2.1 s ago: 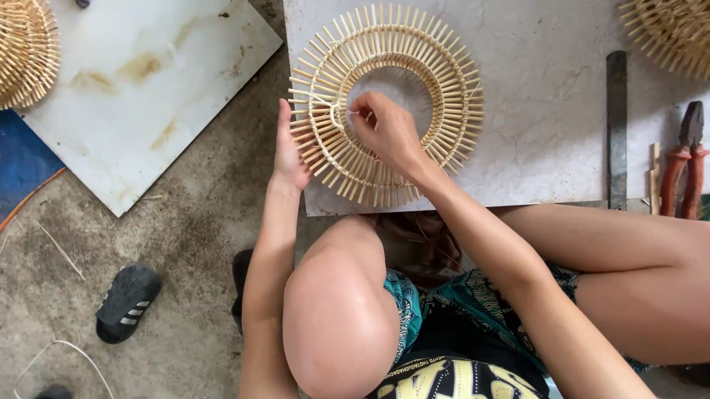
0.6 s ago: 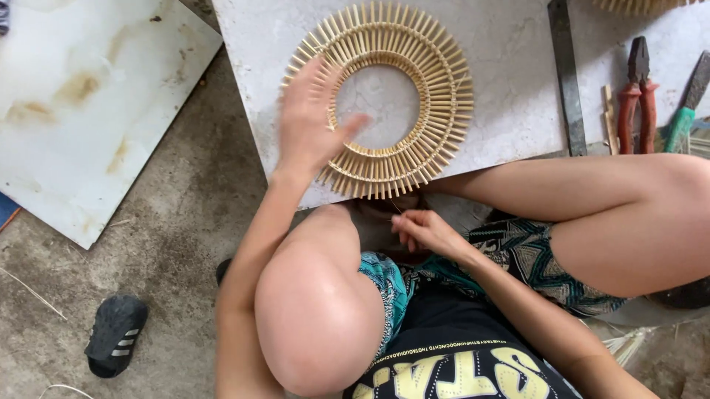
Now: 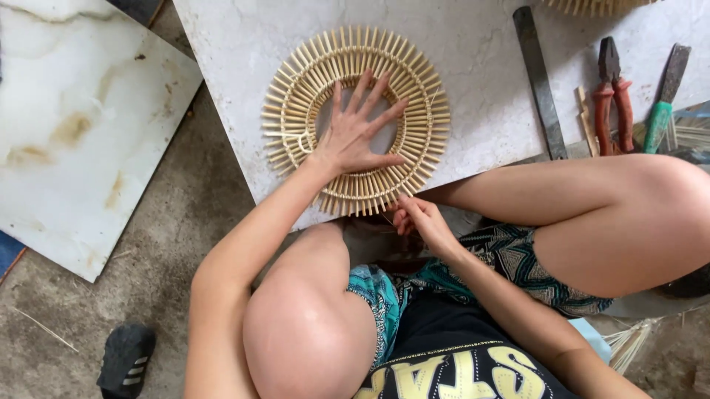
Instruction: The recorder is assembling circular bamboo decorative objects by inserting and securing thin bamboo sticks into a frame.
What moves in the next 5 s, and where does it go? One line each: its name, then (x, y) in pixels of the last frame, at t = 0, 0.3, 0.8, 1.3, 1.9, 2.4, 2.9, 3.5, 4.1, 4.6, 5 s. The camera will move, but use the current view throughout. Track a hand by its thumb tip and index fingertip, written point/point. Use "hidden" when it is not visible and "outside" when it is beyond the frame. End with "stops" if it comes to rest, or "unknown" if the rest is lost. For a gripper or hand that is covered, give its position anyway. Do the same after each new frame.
circular bamboo stick frame: (356, 121) (354, 116) (340, 117) (343, 116) (346, 129) (342, 130) (357, 128) (363, 125) (373, 114) (363, 118) (331, 93)
left hand: (404, 162)/(407, 99) (406, 153)/(405, 88) (371, 170)/(387, 89) (366, 167)/(385, 84) (380, 172)/(372, 86) (298, 132)/(294, 104) (324, 165)/(310, 130) (328, 131)/(331, 109) (321, 124)/(319, 97) (386, 166)/(383, 144) (316, 154)/(325, 138)
right hand: (405, 196)/(391, 210) (420, 189)/(406, 203) (396, 198)/(385, 212) (413, 179)/(398, 195) (398, 204)/(391, 218) (384, 111)/(393, 99) (356, 85)/(372, 86) (420, 78)/(428, 69) (397, 75)/(403, 76) (506, 74)/(519, 63) (701, 107)/outside

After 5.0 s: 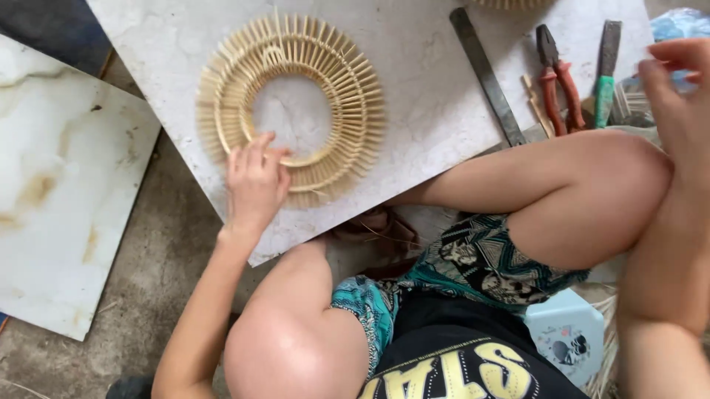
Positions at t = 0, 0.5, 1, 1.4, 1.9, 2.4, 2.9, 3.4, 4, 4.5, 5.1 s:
circular bamboo stick frame: (291, 111) (265, 108) (271, 103) (279, 120) (288, 125) (281, 123) (291, 119) (306, 121) (310, 136) (311, 127) (320, 130)
red-handled pliers: (557, 78) (562, 79) (676, 178) (396, 213) (399, 235) (390, 212) (391, 242) (490, 63) stops
left hand: (286, 174)/(292, 156) (314, 158)/(318, 139) (305, 144)/(308, 121) (316, 169)/(313, 147) (321, 174)/(319, 153) (314, 171)/(315, 149) (316, 175)/(320, 154) (312, 127)/(263, 85) (367, 175)/(354, 148) (278, 174)/(285, 166) (332, 177)/(319, 139)
right hand: (650, 77)/(658, 62) (548, 94)/(576, 67) (655, 163)/(654, 151) (398, 231)/(393, 199) (389, 227)/(372, 230) (389, 226)/(389, 198) (386, 244)/(372, 242) (470, 86)/(493, 58) (442, 105)/(454, 79) (413, 205)/(408, 194) (394, 216)/(393, 225)

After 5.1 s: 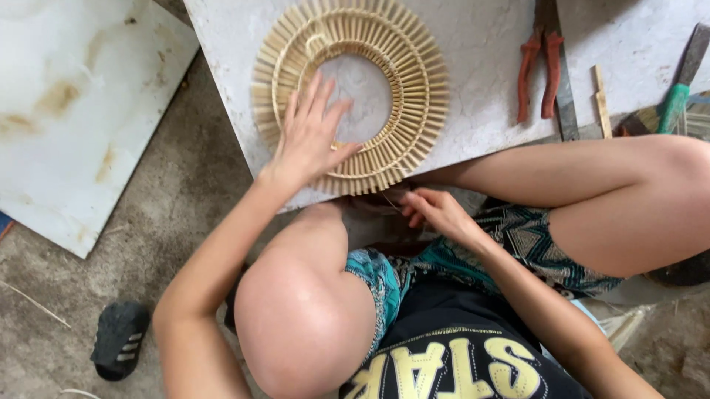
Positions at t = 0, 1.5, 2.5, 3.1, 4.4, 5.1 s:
circular bamboo stick frame: (351, 95) (304, 67) (344, 62) (348, 92) (364, 113) (358, 113)
left hand: (354, 147)/(348, 105) (325, 132)/(311, 49) (246, 61)/(251, 51) (313, 68)/(286, 26) (352, 83)/(326, 32) (352, 81)/(333, 24)
right hand: (410, 199)/(406, 209) (371, 108)/(368, 89) outside outside outside (349, 10)/(347, 4)

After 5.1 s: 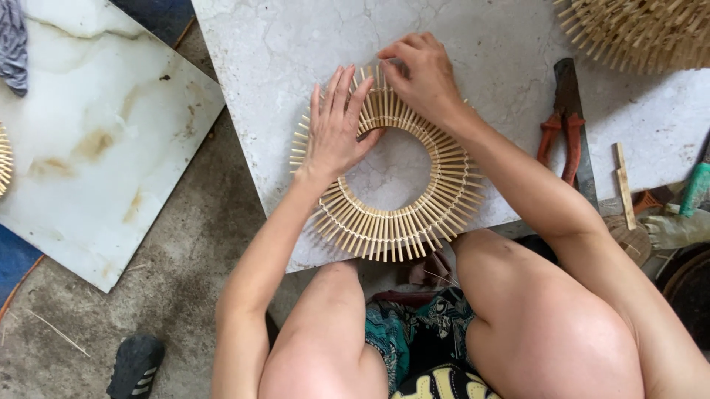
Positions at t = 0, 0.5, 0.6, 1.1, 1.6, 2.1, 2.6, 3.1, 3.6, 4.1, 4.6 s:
left hand: (382, 129)/(367, 77) (388, 128)/(380, 77) (393, 129)/(389, 79) (385, 130)/(369, 86) (383, 123)/(368, 86) (387, 123)/(372, 78) (398, 122)/(388, 82) (398, 122)/(387, 85) (388, 125)/(376, 77) (389, 127)/(384, 73) (406, 125)/(412, 77)
right hand: (384, 62)/(382, 55) (404, 70)/(403, 54) (412, 74)/(412, 58) (411, 60)/(410, 44) (376, 65)/(374, 55) (384, 61)/(386, 55) (410, 61)/(407, 57) (399, 58)/(395, 53) (386, 62)/(386, 54) (427, 57)/(426, 46) (439, 59)/(434, 64)

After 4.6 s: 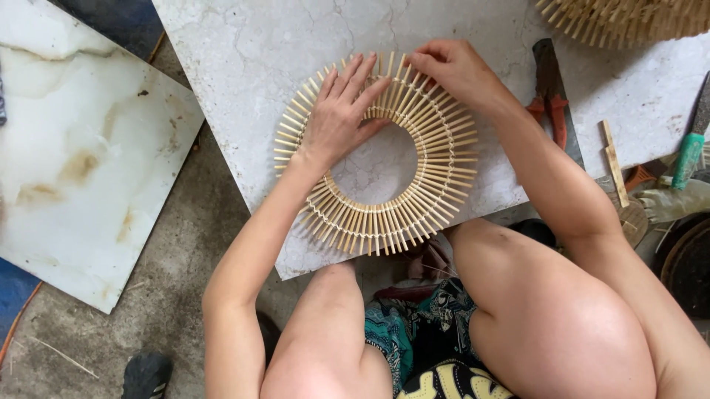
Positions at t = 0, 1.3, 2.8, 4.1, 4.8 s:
left hand: (388, 126)/(389, 78) (372, 119)/(359, 73) (386, 122)/(383, 74) (379, 116)/(369, 72) (375, 119)/(362, 72)
right hand: (415, 56)/(411, 61) (370, 55)/(371, 43) (414, 49)/(414, 55) (383, 46)/(385, 52) (373, 51)/(371, 43)

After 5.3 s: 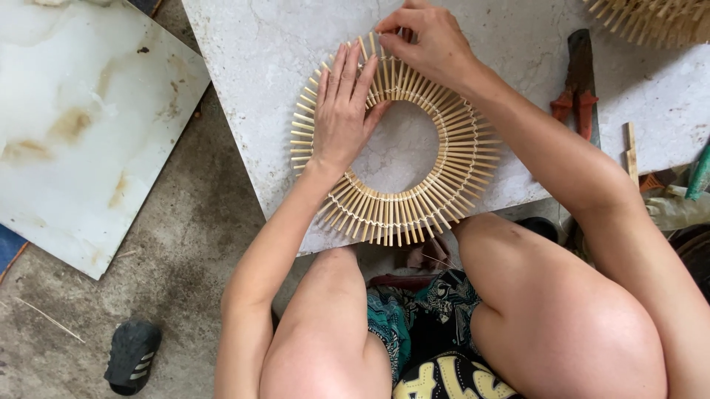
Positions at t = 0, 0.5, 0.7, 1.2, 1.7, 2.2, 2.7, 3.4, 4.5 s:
circular bamboo stick frame: (395, 142) (402, 144) (400, 144) (399, 143) (395, 146) (393, 146) (394, 146) (396, 140) (322, 96)
left hand: (389, 105)/(375, 56) (388, 105)/(379, 64) (388, 106)/(380, 65) (386, 107)/(378, 65) (393, 113)/(389, 65) (398, 114)/(387, 66) (399, 113)/(386, 66) (394, 118)/(386, 102) (368, 131)/(368, 118)
right hand: (384, 37)/(383, 27) (375, 35)/(382, 33) (376, 35)/(380, 34) (385, 36)/(378, 29) (410, 43)/(413, 35) (414, 44)/(418, 33) (415, 41)/(413, 33) (445, 39)/(450, 31) (388, 120)/(389, 110)

